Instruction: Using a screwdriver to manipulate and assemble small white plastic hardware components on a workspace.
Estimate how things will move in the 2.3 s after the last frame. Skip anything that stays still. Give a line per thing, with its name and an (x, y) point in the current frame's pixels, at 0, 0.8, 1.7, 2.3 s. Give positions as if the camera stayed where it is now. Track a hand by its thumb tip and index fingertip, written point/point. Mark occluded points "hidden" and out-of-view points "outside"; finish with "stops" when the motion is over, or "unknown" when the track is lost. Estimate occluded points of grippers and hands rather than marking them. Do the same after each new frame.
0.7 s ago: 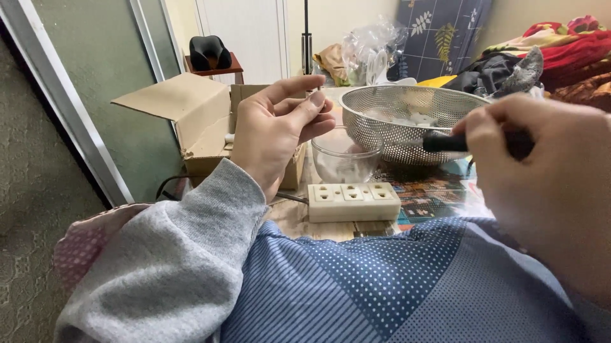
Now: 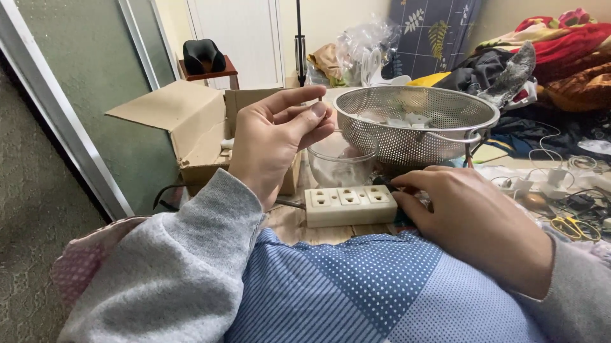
short dark cable: (468, 152) (468, 152) (543, 93) (408, 108)
right hand: (395, 200)/(393, 186) (490, 91)/(477, 98) (537, 92)/(532, 86) (400, 87)/(381, 68)

